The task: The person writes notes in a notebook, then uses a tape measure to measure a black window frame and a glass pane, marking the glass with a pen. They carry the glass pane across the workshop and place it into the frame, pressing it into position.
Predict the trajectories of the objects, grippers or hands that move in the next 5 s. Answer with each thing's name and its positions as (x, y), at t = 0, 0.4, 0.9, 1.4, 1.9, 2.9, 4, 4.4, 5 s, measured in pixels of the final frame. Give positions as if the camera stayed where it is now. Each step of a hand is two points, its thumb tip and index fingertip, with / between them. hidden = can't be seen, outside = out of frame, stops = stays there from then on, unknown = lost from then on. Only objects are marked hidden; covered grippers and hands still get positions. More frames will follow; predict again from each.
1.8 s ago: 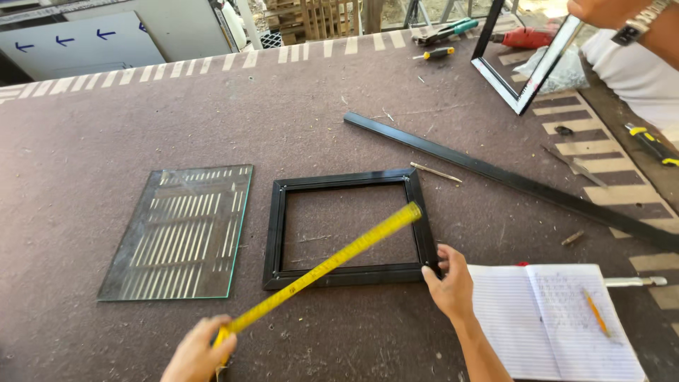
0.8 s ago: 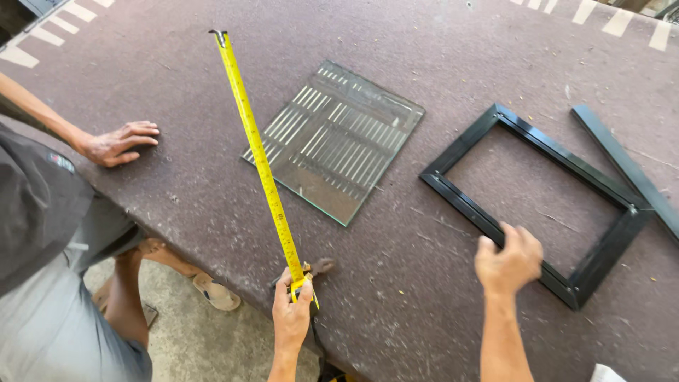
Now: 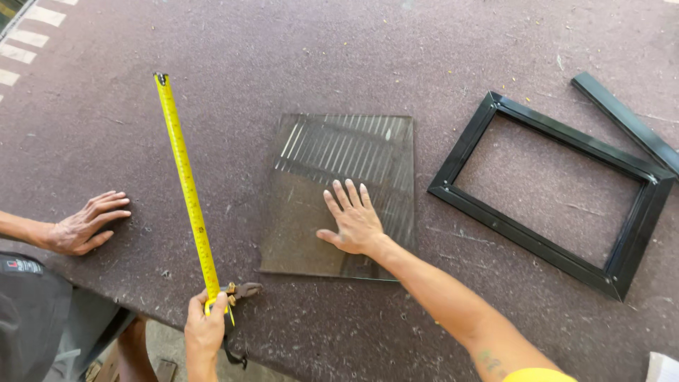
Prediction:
yellow and black tape measure: (219, 309) (219, 308) (256, 338) outside outside outside outside outside outside
rectangular glass pane: (342, 194) (379, 260) (402, 273) (442, 303) (438, 305) stops
left hand: (221, 296)/(211, 293) (221, 287)/(211, 285) (253, 321)/(247, 310) outside/(295, 371) outside outside outside outside outside
right hand: (318, 234)/(328, 190) (389, 305)/(370, 262) (340, 301)/(361, 258) (406, 362)/(403, 309) (409, 359)/(406, 311) (412, 358)/(410, 309) (408, 359)/(407, 310) stops

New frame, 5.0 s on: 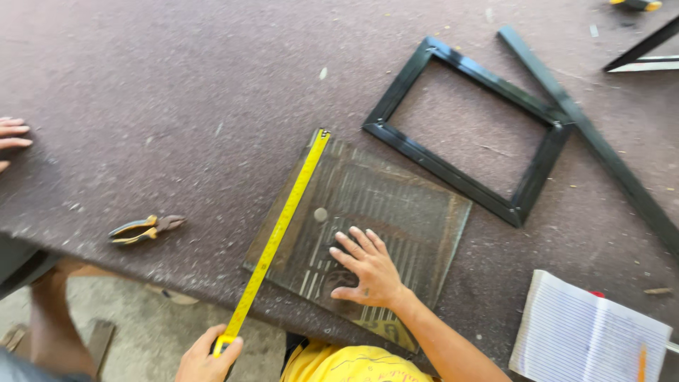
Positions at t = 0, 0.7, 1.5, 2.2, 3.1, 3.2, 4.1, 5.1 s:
yellow and black tape measure: (222, 348) (200, 231) (200, 186) stops
rectangular glass pane: (359, 236) (359, 236) (364, 248) (361, 249) (532, 114) (528, 114) (530, 90) (549, 95)
left hand: (237, 342)/(222, 327) (207, 216)/(204, 202) (290, 203)/(282, 205) (263, 206)/(255, 218) (448, 53)/(433, 56) (445, 55)/(431, 57) (409, 55)/(395, 56) (410, 131)/(386, 101)
right hand: (332, 296)/(334, 249) (456, 286)/(468, 270) (439, 284)/(452, 288) (445, 281)/(455, 289) (630, 219)/(630, 228) (627, 217)/(622, 227) (610, 181)/(616, 191) outside

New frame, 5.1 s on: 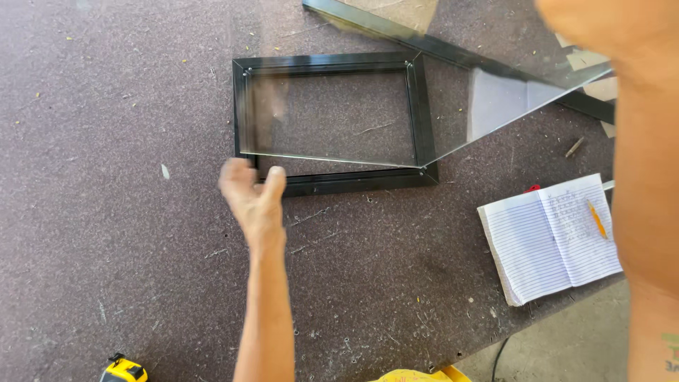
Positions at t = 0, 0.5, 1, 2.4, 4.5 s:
rectangular glass pane: (371, 58) (367, 75) (347, 88) (333, 81) outside
left hand: (280, 169)/(238, 152) (250, 135)/(243, 127) (257, 139)/(251, 131) (260, 141)/(240, 142) (252, 14)/(234, 22)
right hand: (529, 8)/(550, 7) (485, 36)/(502, 35) (418, 38)/(438, 29) (374, 58)/(414, 7) outside

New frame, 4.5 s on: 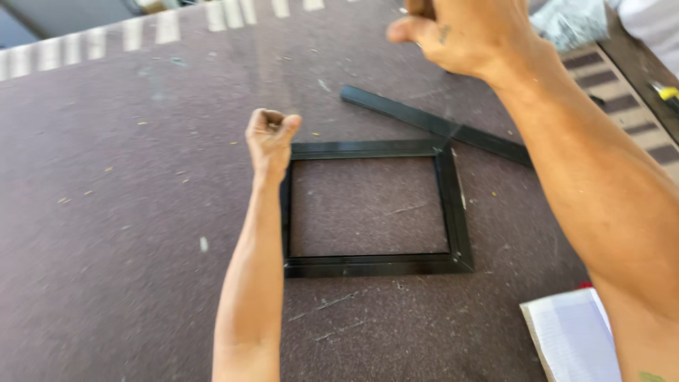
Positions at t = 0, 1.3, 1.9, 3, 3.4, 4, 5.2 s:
yellow and black tape measure: outside outside outside outside outside outside (227, 371)
rectangular glass pane: (366, 74) (381, 345) (387, 351) (388, 343) stops
black rectangular window frame: (369, 208) (369, 208) (358, 197) (290, 195) stops
left hand: (300, 112)/(284, 117) (366, 285)/(357, 256) (334, 243)/(317, 229) outside outside outside (256, 366)/(244, 365)
right hand: (391, 33)/(418, 23) (462, 341)/(470, 351) (458, 338)/(464, 350) outside outside (306, 182)/(304, 175) (235, 158)/(229, 160)

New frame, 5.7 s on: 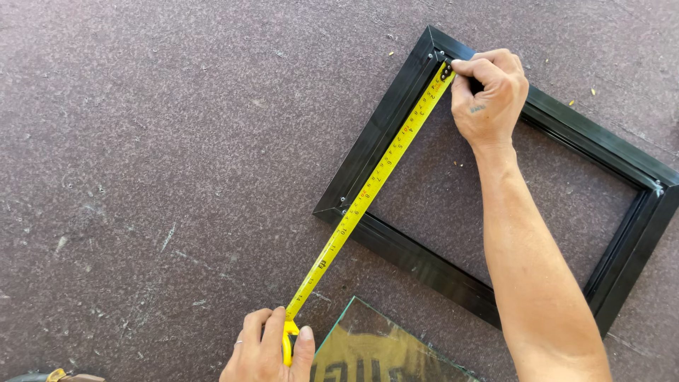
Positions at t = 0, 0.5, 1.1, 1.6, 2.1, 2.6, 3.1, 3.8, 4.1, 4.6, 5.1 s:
yellow and black tape measure: (289, 342) (290, 340) (289, 338) (289, 337) (289, 340) (287, 340) (287, 311) outside (324, 319) (320, 279) (273, 229)
left hand: (304, 332)/(278, 306) (299, 333)/(272, 315) (295, 339)/(266, 323) (295, 341)/(266, 324) (299, 338)/(270, 321) (292, 338)/(264, 329) (300, 288)/(284, 281) outside (331, 341)/(342, 300) (317, 288)/(335, 252) (281, 250)/(298, 224)
right hand: (464, 75)/(457, 66) (464, 78)/(459, 74) (463, 78)/(456, 77) (465, 81)/(458, 78) (467, 81)/(459, 78) (464, 81)/(457, 79) (473, 62)/(478, 51) outside outside outside outside

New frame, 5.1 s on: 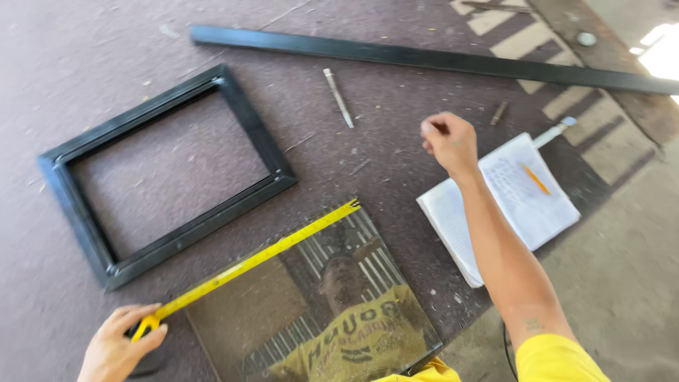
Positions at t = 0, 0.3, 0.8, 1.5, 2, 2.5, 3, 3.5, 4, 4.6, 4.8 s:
yellow and black tape measure: (143, 328) (146, 329) (162, 324) (167, 326) (165, 332) (166, 333) (166, 333) (165, 331) (166, 337) outside outside
silver marking pen: (338, 98) (336, 94) (433, 246) (347, 276) (299, 280) (296, 280) (295, 279) (296, 280) (354, 292) outside outside
left hand: (164, 328)/(157, 306) (166, 330)/(159, 309) (183, 322)/(174, 304) (187, 324)/(176, 304) (186, 330)/(175, 308) (186, 331)/(176, 311) (186, 331)/(175, 310) (185, 330)/(175, 308) (186, 339)/(177, 317) outside outside
right hand: (423, 122)/(421, 124) (328, 108)/(343, 92) (426, 231)/(426, 233) (337, 261)/(333, 254) (292, 267)/(295, 264) (290, 269)/(293, 266) (290, 268)/(291, 266) (290, 268)/(292, 267) (344, 276)/(345, 275) outside outside

